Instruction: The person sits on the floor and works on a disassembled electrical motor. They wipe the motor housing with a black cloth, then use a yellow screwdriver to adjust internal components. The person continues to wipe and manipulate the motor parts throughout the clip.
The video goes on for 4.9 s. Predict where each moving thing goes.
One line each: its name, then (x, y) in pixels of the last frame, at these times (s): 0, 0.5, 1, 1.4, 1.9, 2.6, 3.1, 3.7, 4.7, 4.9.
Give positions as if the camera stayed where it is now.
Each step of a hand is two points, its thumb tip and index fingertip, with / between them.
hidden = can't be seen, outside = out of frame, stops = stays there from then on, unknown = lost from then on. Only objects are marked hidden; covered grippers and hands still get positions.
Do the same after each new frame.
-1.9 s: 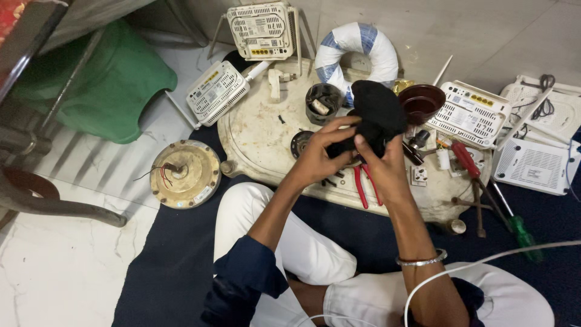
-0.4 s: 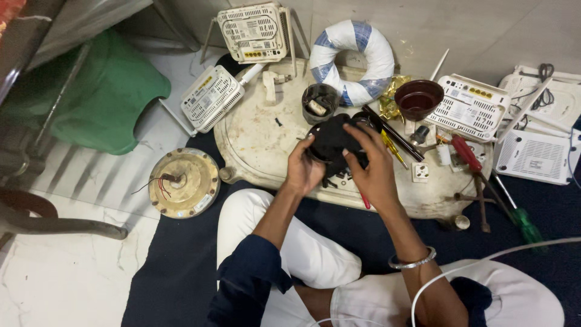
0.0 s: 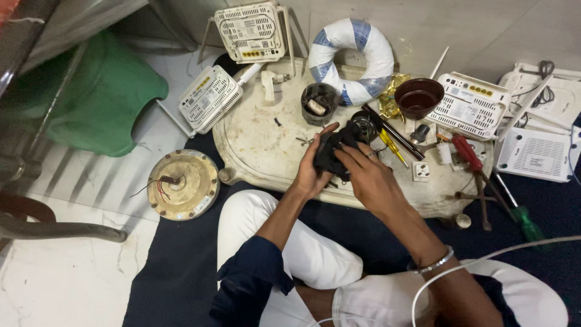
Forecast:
black cloth: (336, 150) (336, 155) (335, 157) (340, 156) (340, 159) (342, 173) (363, 158) (365, 155) (335, 160) (336, 162)
left hand: (315, 134)/(338, 125) (313, 132)/(347, 142) (320, 135)/(347, 139) (324, 139)/(344, 137) (327, 146)/(341, 137) (306, 134)/(325, 118) (293, 130)/(313, 112) (298, 131)/(322, 119) (319, 138)/(340, 134) (321, 140)/(339, 134)
right hand: (354, 174)/(338, 152) (348, 182)/(331, 169) (340, 182)/(330, 168) (339, 179)/(335, 163) (342, 181)/(346, 161) (353, 165)/(343, 158) (385, 140)/(366, 133) (380, 152)/(387, 126) (348, 170)/(340, 157) (349, 170)/(340, 156)

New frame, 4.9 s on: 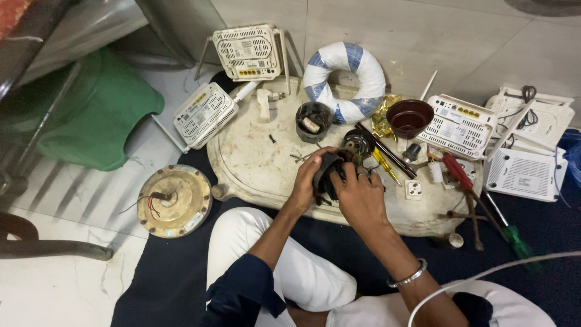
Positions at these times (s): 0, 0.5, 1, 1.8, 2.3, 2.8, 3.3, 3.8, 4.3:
black cloth: (332, 178) (325, 198) (335, 186) (332, 204) (346, 176) (342, 196) stops
round black motor housing: (328, 173) (327, 172) (329, 173) (320, 171) (306, 163) (314, 164) (320, 167) stops
yellow screwdriver: (383, 163) (383, 163) (383, 163) (383, 163) (383, 163) (383, 163) (383, 163) (385, 163) (356, 188)
left hand: (318, 157)/(334, 151) (315, 160)/(331, 150) (319, 158)/(336, 151) (302, 154)/(323, 144) (283, 149)/(308, 138) (292, 151)/(314, 141) (298, 150)/(324, 143) stops
right hand: (345, 186)/(336, 172) (327, 197)/(326, 182) (345, 194)/(330, 181) (329, 199)/(321, 183) (324, 191)/(341, 156) (355, 164)/(350, 155) (383, 183)/(379, 171) (384, 176)/(390, 162) (333, 184)/(339, 176)

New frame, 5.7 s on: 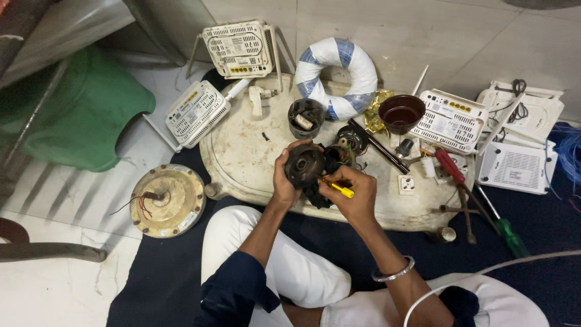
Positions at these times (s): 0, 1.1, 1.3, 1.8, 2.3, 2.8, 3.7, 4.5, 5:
yellow screwdriver: (340, 188) (342, 186) (340, 187) (334, 190) (333, 190) (339, 186) (345, 181) (350, 180) (345, 186)
right hand: (323, 182)/(332, 179) (324, 178)/(334, 177) (321, 179)/(333, 178) (318, 189)/(329, 183) (316, 187)/(327, 185) (320, 184)/(330, 181) (324, 176)/(335, 180) (329, 172)/(337, 171) (324, 177)/(330, 173)

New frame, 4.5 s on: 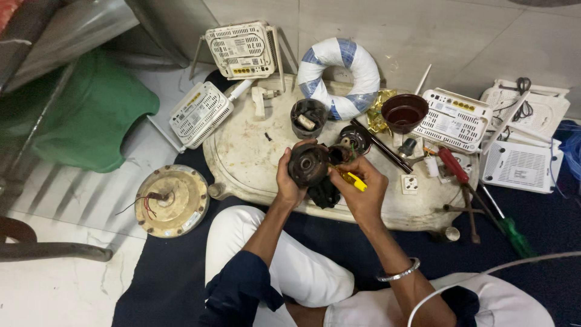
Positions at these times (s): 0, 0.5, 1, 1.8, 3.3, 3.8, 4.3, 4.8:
left hand: (286, 148)/(314, 142) (286, 148)/(316, 144) (287, 148)/(318, 146) (296, 148)/(323, 147) (298, 150)/(324, 150) stops

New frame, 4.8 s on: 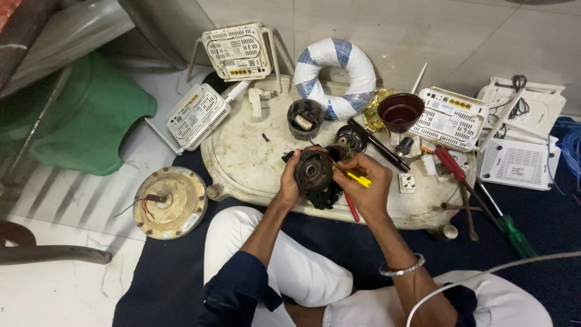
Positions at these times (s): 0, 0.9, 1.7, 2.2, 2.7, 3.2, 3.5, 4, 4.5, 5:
right hand: (334, 171)/(342, 169) (333, 174)/(341, 170) (336, 173)/(344, 171) (338, 167)/(344, 165) (335, 174)/(342, 170) (333, 178)/(340, 173) (335, 174)/(342, 170) (332, 177)/(339, 173) (328, 180)/(337, 177) (327, 181)/(335, 177)

